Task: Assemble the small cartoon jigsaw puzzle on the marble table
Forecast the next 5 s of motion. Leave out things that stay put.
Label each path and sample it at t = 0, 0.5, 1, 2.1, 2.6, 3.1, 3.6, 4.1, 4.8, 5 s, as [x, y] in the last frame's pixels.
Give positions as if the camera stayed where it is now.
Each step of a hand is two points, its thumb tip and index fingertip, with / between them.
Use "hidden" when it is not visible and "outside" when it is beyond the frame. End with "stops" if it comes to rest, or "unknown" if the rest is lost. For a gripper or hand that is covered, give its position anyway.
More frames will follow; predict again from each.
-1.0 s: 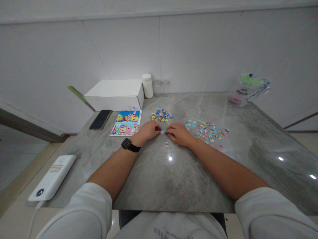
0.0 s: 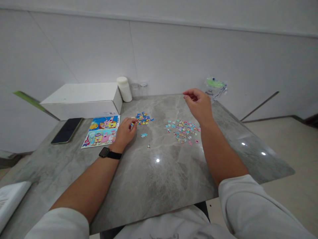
light blue puzzle piece: [168, 125] [168, 125] [166, 124] [147, 126] [146, 128] [146, 128] [146, 132] [147, 133] stops
left hand: [136, 124]/[138, 122] [136, 125]/[138, 124] [136, 125]/[138, 123] [147, 128]/[147, 128] [145, 127]/[145, 129] [144, 128]/[144, 130] [145, 129]/[145, 132] [142, 131]/[143, 131] [143, 134]/[144, 135] [143, 135]/[144, 135]
right hand: [186, 96]/[183, 95] [187, 106]/[187, 106] [167, 125]/[165, 124] [148, 127]/[151, 126] [149, 131]/[145, 130] [150, 132]/[145, 128] [149, 133]/[145, 132] [151, 135]/[148, 134] [150, 136]/[147, 137] [150, 136]/[147, 137]

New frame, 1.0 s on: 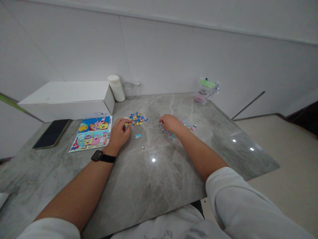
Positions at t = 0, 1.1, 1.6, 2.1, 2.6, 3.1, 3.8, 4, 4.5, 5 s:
light blue puzzle piece: [160, 124] [141, 126] [140, 129] [139, 129] [140, 132] [141, 134] stops
left hand: [130, 125]/[132, 123] [141, 128]/[141, 129] [139, 128]/[139, 130] [138, 128]/[138, 131] [139, 130]/[139, 133] [136, 131]/[137, 132] [137, 135]/[138, 136] [138, 135]/[138, 136] [136, 131]/[137, 132] [132, 127]/[134, 128]
right hand: [162, 124]/[159, 123] [141, 128]/[145, 127] [143, 132]/[139, 130] [144, 132]/[138, 128] [143, 134]/[139, 132] [145, 135]/[142, 134] [144, 136]/[142, 137] [144, 137]/[142, 137] [145, 135]/[142, 135] [169, 108]/[167, 108]

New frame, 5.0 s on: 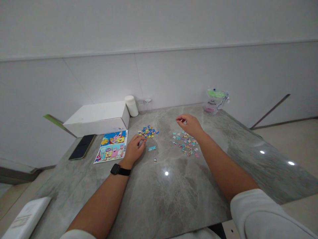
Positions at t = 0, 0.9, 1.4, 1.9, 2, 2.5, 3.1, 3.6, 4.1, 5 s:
light blue puzzle piece: [174, 134] [171, 132] [154, 140] [154, 140] [154, 140] [157, 141] [153, 148] stops
left hand: [145, 141]/[146, 141] [143, 139]/[145, 139] [152, 147]/[151, 139] [152, 147]/[154, 144] [152, 146]/[153, 143] [146, 141]/[147, 137] [147, 151]/[147, 148] [146, 152]/[146, 149] [146, 151]/[148, 150] [143, 145]/[145, 145]
right hand: [178, 122]/[176, 122] [173, 133]/[172, 133] [154, 142]/[155, 141] [154, 143]/[154, 139] [155, 142]/[154, 139] [157, 143]/[154, 141] [156, 149]/[153, 149] [155, 150]/[153, 150] [155, 151]/[152, 151] [154, 149]/[150, 148]

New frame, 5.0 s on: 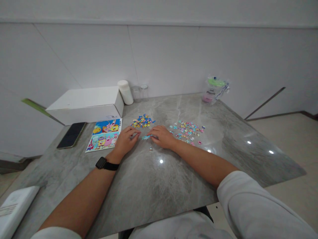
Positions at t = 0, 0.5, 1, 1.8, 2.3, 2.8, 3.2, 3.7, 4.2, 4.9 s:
right hand: [150, 138]/[146, 137] [176, 109]/[174, 107] [198, 113]/[199, 112] [198, 118]/[197, 118] [188, 125]/[187, 124] [183, 123]/[182, 122] [182, 121]/[181, 120] [188, 125]/[186, 123] stops

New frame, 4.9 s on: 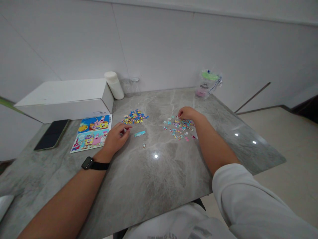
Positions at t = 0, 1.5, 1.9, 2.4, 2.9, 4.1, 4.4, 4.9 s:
pale multicolored puzzle piece: hidden [178, 138] [178, 138] [179, 139] [177, 140] [164, 143] [152, 145] [150, 145]
left hand: [129, 130]/[131, 129] [129, 131]/[131, 129] [128, 130]/[131, 129] [129, 130]/[131, 129] [129, 130]/[131, 129] [129, 130]/[132, 128] [140, 142]/[141, 140] [142, 147]/[144, 143]
right hand: [181, 119]/[179, 118] [188, 137]/[186, 137] [186, 136]/[183, 136] [181, 142]/[180, 140] [182, 140]/[178, 141] [165, 145]/[165, 143] [154, 147]/[152, 145] [152, 146]/[151, 144]

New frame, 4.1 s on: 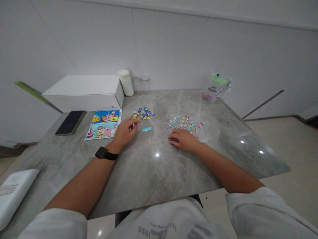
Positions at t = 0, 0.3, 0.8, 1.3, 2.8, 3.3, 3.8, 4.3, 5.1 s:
pale multicolored puzzle piece: [168, 141] [157, 141] stops
left hand: [137, 125]/[140, 124] [147, 137]/[148, 135] [148, 142]/[150, 139] [148, 144]/[149, 141] [148, 140]/[148, 139] stops
right hand: [170, 143]/[169, 141] [159, 143]/[157, 141] [157, 142]/[156, 140] [156, 143]/[156, 140] [204, 128]/[204, 127] [207, 126]/[206, 126] [205, 129]/[203, 129] [206, 128]/[203, 127] [204, 130]/[200, 128]

